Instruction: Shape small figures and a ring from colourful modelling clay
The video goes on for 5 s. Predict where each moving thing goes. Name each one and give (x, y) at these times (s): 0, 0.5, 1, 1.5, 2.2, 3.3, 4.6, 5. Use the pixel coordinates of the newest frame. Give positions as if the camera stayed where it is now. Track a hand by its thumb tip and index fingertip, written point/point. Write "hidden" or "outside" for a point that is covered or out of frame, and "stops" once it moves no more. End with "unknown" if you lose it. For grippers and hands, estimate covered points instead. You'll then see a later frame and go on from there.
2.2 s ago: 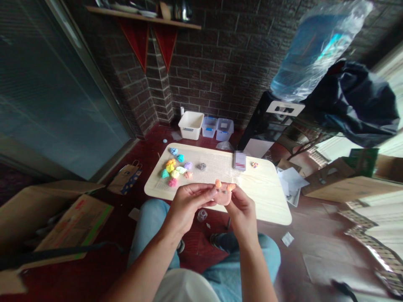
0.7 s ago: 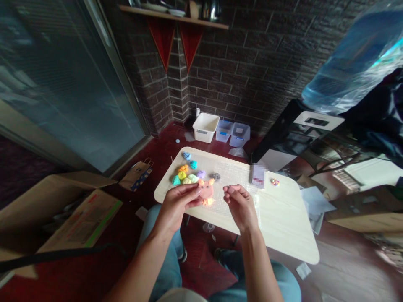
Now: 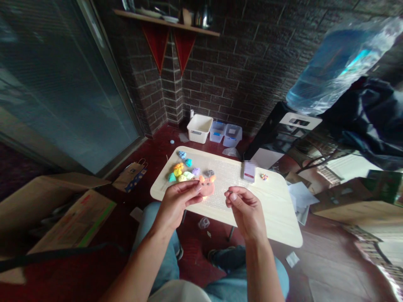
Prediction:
peach clay animal face with orange ears: (207, 187) (212, 192) (215, 194) (222, 197) (229, 199) (232, 202) stops
left hand: (203, 185)/(201, 183) (208, 190)/(206, 187) (210, 193)/(209, 189) (217, 194)/(215, 190) (224, 197)/(222, 192) (227, 200)/(224, 195) stops
right hand: (231, 194)/(231, 190) (239, 202)/(238, 199) (241, 203)/(238, 205) (249, 210)/(246, 209) (254, 212)/(252, 213) (254, 217)/(253, 214) (251, 222)/(254, 216) (253, 223)/(258, 218)

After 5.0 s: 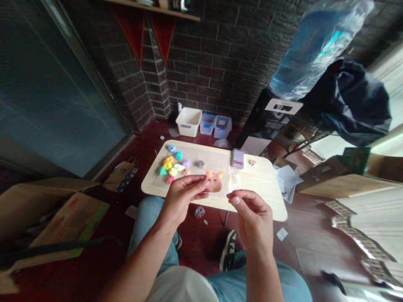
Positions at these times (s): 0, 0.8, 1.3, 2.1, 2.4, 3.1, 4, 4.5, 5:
tiny dark clay bit: (228, 195) hidden hidden hidden hidden hidden hidden hidden (242, 199)
right hand: (232, 198)/(236, 194) (234, 197)/(238, 193) (234, 198)/(238, 191) (237, 200)/(240, 198) (237, 200)/(241, 198) (238, 203)/(241, 200) (245, 200)/(244, 205) (245, 199)/(239, 199) (242, 202)/(245, 203)

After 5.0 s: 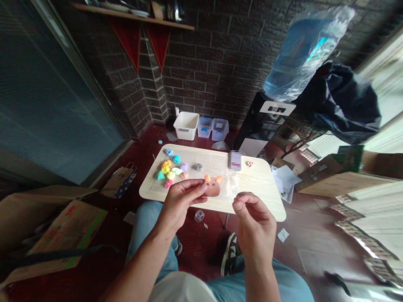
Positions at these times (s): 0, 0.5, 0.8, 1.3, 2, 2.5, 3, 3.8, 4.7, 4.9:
peach clay animal face with orange ears: (213, 187) (213, 187) (213, 188) (214, 190) (219, 192) stops
tiny dark clay bit: (235, 199) (232, 198) (231, 200) (231, 196) (219, 195) hidden hidden hidden hidden hidden
left hand: (207, 184)/(206, 182) (207, 185)/(206, 182) (207, 185)/(206, 183) (208, 186)/(206, 183) (213, 190)/(215, 187) stops
right hand: (235, 202)/(238, 202) (234, 202)/(239, 195) (234, 202)/(238, 198) (231, 202)/(236, 196) (224, 201)/(221, 198) (222, 199)/(222, 203) (221, 200)/(222, 204) (224, 200)/(229, 200) (220, 195)/(232, 196) (220, 196)/(231, 195)

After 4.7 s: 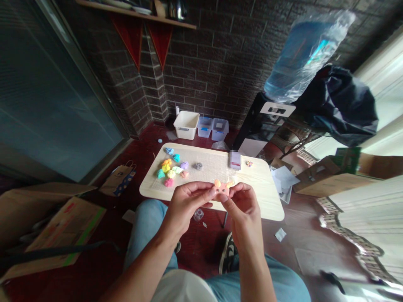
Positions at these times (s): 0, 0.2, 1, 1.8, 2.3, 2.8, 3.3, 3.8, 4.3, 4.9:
peach clay animal face with orange ears: (222, 191) (222, 191) (220, 190) (214, 180) (210, 186) (210, 187) (208, 185) (205, 182) stops
hot pink clay lump: (169, 182) (169, 182) (169, 182) (169, 182) (169, 182) (168, 180) (180, 184) (186, 187) (188, 189) (189, 189)
left hand: (216, 189)/(216, 186) (215, 189)/(216, 187) (215, 187)/(214, 185) (193, 176)/(193, 175) (165, 179)/(164, 177) (174, 180)/(170, 176) (184, 187)/(182, 180) (194, 193)/(191, 182) stops
right hand: (223, 193)/(235, 194) (223, 194)/(233, 193) (231, 193)/(234, 192) (217, 184)/(218, 189) (213, 187)/(213, 188) (213, 187)/(213, 188) (201, 184)/(201, 185) (196, 190)/(193, 189) (199, 191)/(194, 194) (202, 186)/(198, 192)

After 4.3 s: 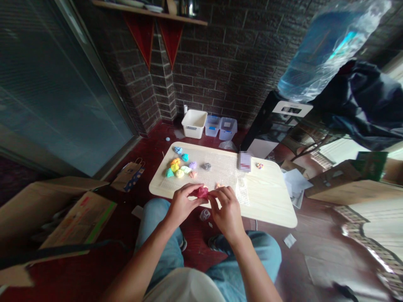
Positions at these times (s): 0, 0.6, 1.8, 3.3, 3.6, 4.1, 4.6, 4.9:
hot pink clay lump: (202, 193) (204, 194) (187, 182) hidden hidden hidden (182, 187) (182, 187)
small hot pink clay piece: hidden hidden (231, 193) hidden hidden hidden hidden (221, 187)
left hand: (207, 199)/(205, 186) (207, 198)/(205, 186) (194, 180)/(190, 174) (186, 164)/(210, 156) (185, 162)/(210, 154) (190, 163)/(214, 156) (196, 162)/(220, 159) (216, 180)/(221, 177)
right hand: (212, 195)/(207, 197) (215, 190)/(210, 196) (232, 193)/(230, 195) (196, 210)/(200, 188) (197, 211)/(199, 189) (212, 191)/(202, 183) (207, 192)/(200, 188) (223, 188)/(222, 188)

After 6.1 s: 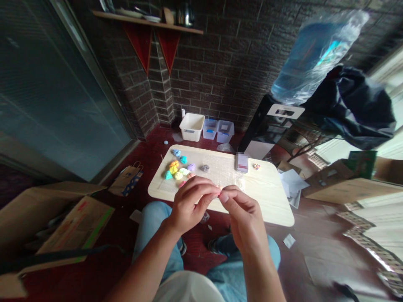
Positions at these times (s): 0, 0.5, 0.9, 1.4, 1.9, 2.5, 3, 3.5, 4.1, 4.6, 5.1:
small hot pink clay piece: (220, 194) (221, 196) (224, 196) (225, 202) (223, 204) (225, 206) (224, 208) (225, 206) (228, 200) (228, 208) (226, 213)
left hand: (214, 194)/(223, 193) (219, 196)/(220, 199) (220, 198)/(224, 195) (218, 201)/(224, 201) (217, 202)/(220, 203) (217, 206)/(221, 207) (219, 208)/(223, 207) (221, 206)/(224, 206) (224, 202)/(226, 201) (227, 209)/(230, 209) (224, 213)/(225, 214)
right hand: (222, 195)/(220, 200) (223, 200)/(221, 194) (229, 201)/(226, 200) (227, 208)/(226, 204) (226, 209)/(224, 205) (228, 212)/(227, 207) (229, 214)/(226, 212) (228, 212)/(226, 210) (230, 205)/(229, 208) (229, 211)/(229, 215) (226, 215)/(225, 216)

